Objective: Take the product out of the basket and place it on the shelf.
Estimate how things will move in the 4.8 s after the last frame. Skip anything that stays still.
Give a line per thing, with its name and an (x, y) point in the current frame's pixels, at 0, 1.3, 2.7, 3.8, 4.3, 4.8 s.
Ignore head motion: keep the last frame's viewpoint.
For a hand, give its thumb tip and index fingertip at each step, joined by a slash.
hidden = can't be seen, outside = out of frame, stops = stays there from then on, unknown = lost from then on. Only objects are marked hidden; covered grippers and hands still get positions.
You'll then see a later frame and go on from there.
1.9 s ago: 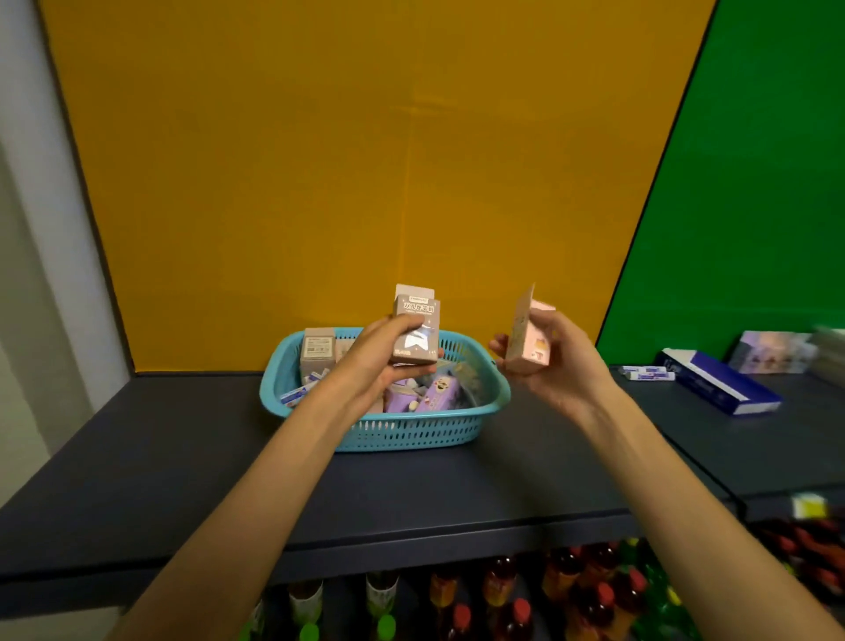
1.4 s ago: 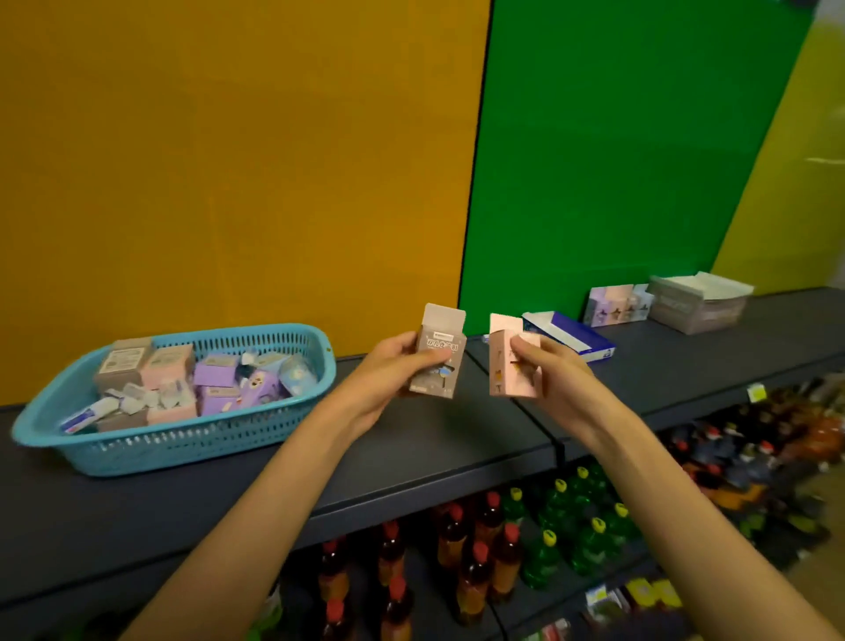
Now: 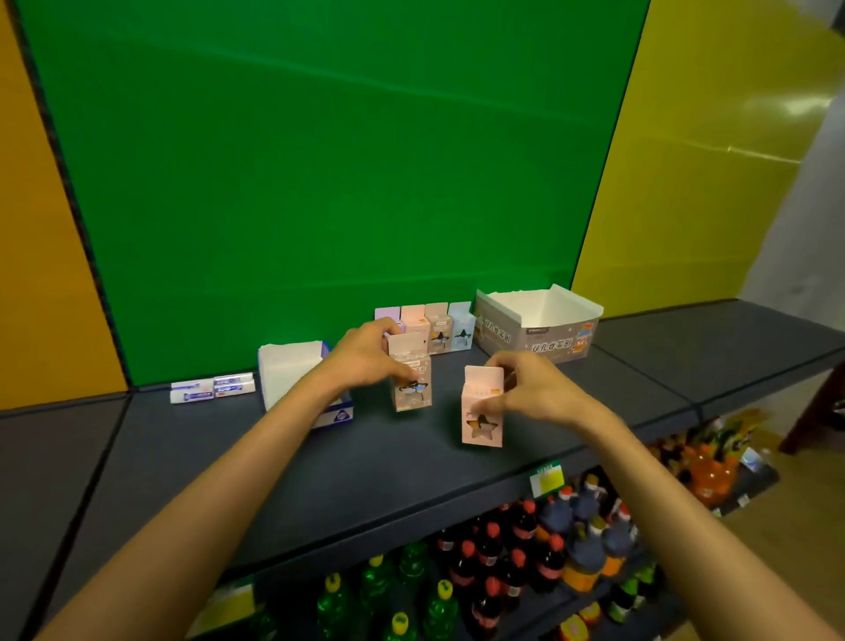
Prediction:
gray-beige small carton: (411, 375) (450, 335) hidden hidden hidden hidden
pink small carton: (483, 410) (473, 332) hidden hidden hidden hidden
left hand: (419, 380)/(407, 344) (454, 335)/(438, 305) outside outside outside outside
right hand: (475, 413)/(483, 385) (464, 331)/(462, 305) outside outside outside outside

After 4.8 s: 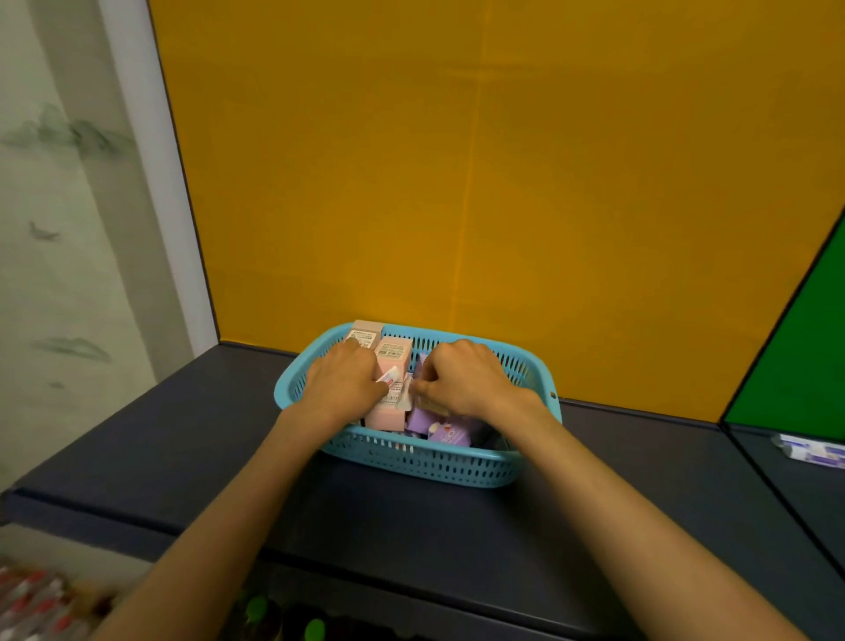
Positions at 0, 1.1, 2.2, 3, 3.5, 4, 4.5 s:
white and blue glue stick: (387, 377) (469, 355) outside (827, 470) stops
white and blue glue stick: (408, 389) (526, 376) outside outside outside outside outside
left hand: (387, 378)/(374, 375) (482, 368)/(480, 344) outside (840, 474)/(832, 454) outside/(830, 444) outside/(813, 424) (722, 492)/(675, 443)
right hand: (411, 379)/(438, 390) (527, 393)/(522, 377) outside outside outside outside (767, 475)/(736, 455)

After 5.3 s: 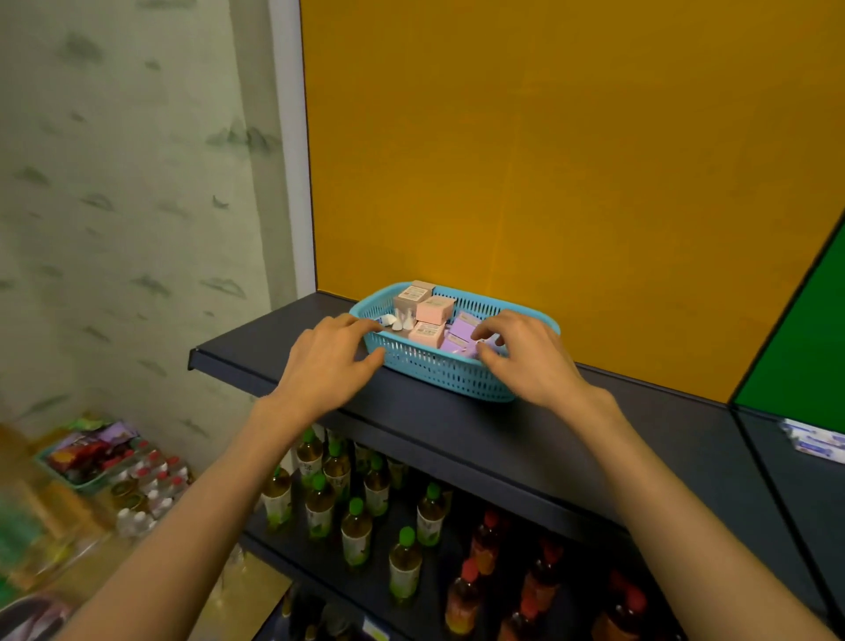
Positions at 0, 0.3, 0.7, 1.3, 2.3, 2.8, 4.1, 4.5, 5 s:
white and blue glue stick: hidden hidden (387, 320) (378, 290) (487, 302) (736, 459) (822, 456) stops
white and blue glue stick: hidden hidden hidden (390, 314) (528, 325) outside outside outside outside
left hand: (385, 345)/(381, 320) (384, 310)/(381, 297) (383, 320)/(391, 307) (381, 299)/(387, 290) (490, 311)/(498, 304) (739, 472)/(741, 459) (828, 458)/(828, 442) (835, 464)/(825, 439) (803, 430)/(774, 402)
right hand: (478, 342)/(475, 333) (453, 316)/(448, 310) (437, 293)/(435, 289) (392, 302)/(402, 306) (524, 337)/(528, 323) outside outside outside outside/(828, 426)

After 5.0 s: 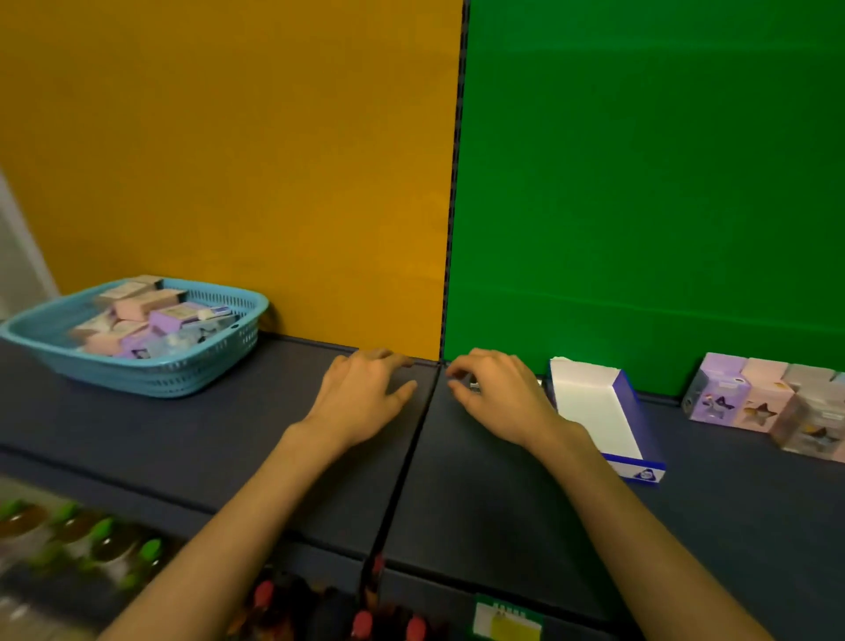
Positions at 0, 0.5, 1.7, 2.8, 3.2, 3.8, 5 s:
white and blue glue stick: hidden hidden hidden (100, 313) (88, 296) (123, 297) (401, 473)
white and blue glue stick: hidden hidden hidden (215, 316) (206, 313) (203, 324) (493, 563)
left hand: (416, 380)/(412, 356) (202, 390)/(199, 359) (29, 326)/(47, 308) (104, 317)/(102, 306) (92, 300)/(103, 292) (126, 305)/(139, 293) (400, 477)/(402, 465)
right hand: (450, 377)/(445, 372) (278, 381)/(275, 370) (152, 315)/(157, 309) (217, 317)/(215, 307) (206, 316)/(210, 311) (196, 327)/(205, 321) (486, 573)/(482, 552)

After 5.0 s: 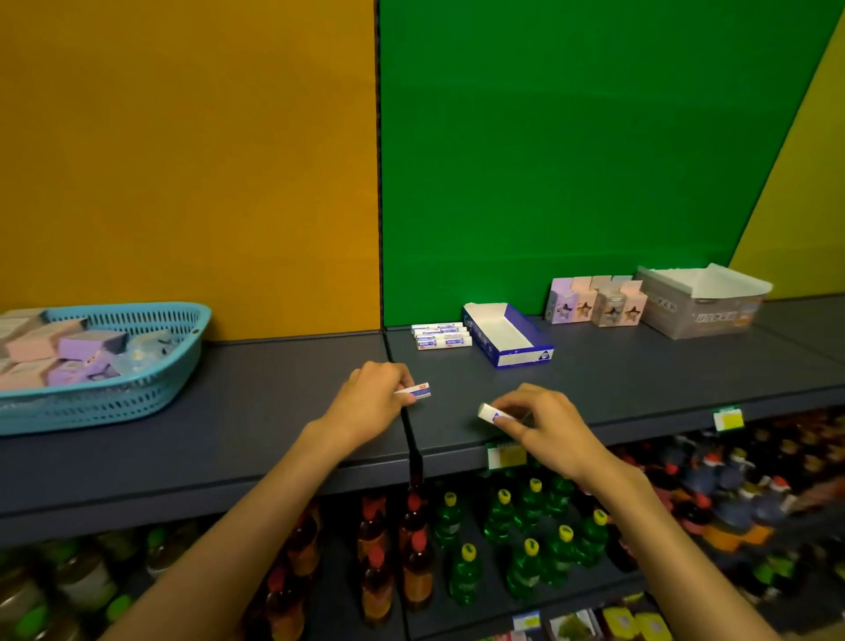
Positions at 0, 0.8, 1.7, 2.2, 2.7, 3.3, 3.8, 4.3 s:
white and blue glue stick: (415, 391) (435, 351) (436, 350) (436, 350) (436, 350) hidden hidden hidden
white and blue glue stick: (495, 415) (462, 348) (463, 349) (464, 350) (464, 350) hidden hidden hidden
left hand: (414, 394)/(410, 388) (434, 348)/(426, 340) (431, 330)/(419, 313) (336, 351)/(315, 334) (106, 415)/(80, 388) outside outside (21, 314)/(3, 313)
right hand: (495, 419)/(487, 412) (468, 340)/(462, 338) (444, 327)/(437, 321) (366, 342)/(355, 334) (194, 380)/(183, 369) (41, 364)/(45, 352) (60, 319)/(64, 308) (47, 326)/(63, 308)

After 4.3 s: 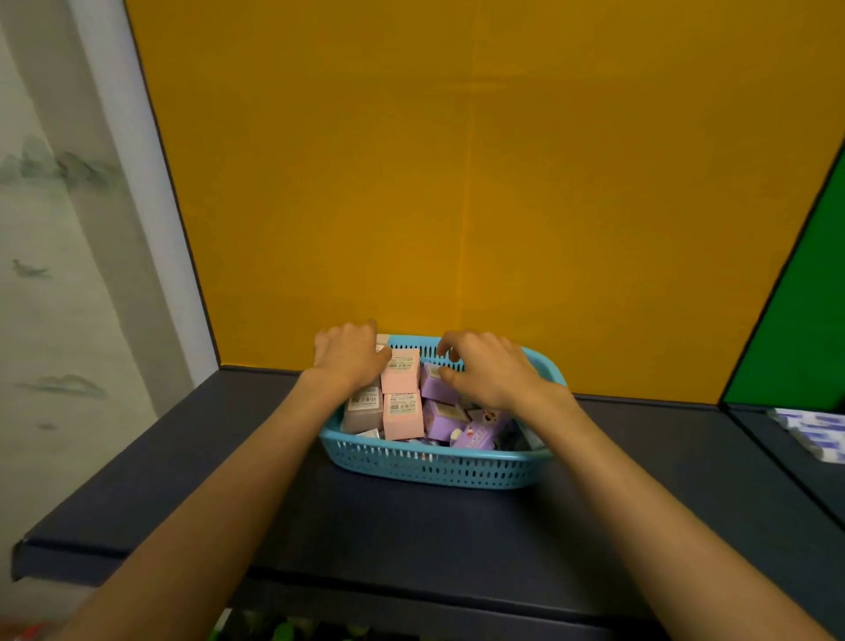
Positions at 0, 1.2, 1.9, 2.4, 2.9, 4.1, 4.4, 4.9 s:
gray-beige small carton: (379, 348) (310, 329) (349, 335) (587, 376) outside outside outside outside
pink small carton: (401, 369) (382, 365) (427, 331) (680, 386) outside outside outside outside
left hand: (391, 344)/(371, 339) (325, 329)/(323, 323) (364, 332)/(361, 324) (606, 382)/(593, 348) outside outside outside outside
right hand: (437, 367)/(440, 346) (373, 381)/(399, 349) (408, 332)/(411, 330) (675, 388)/(668, 369) outside outside outside outside

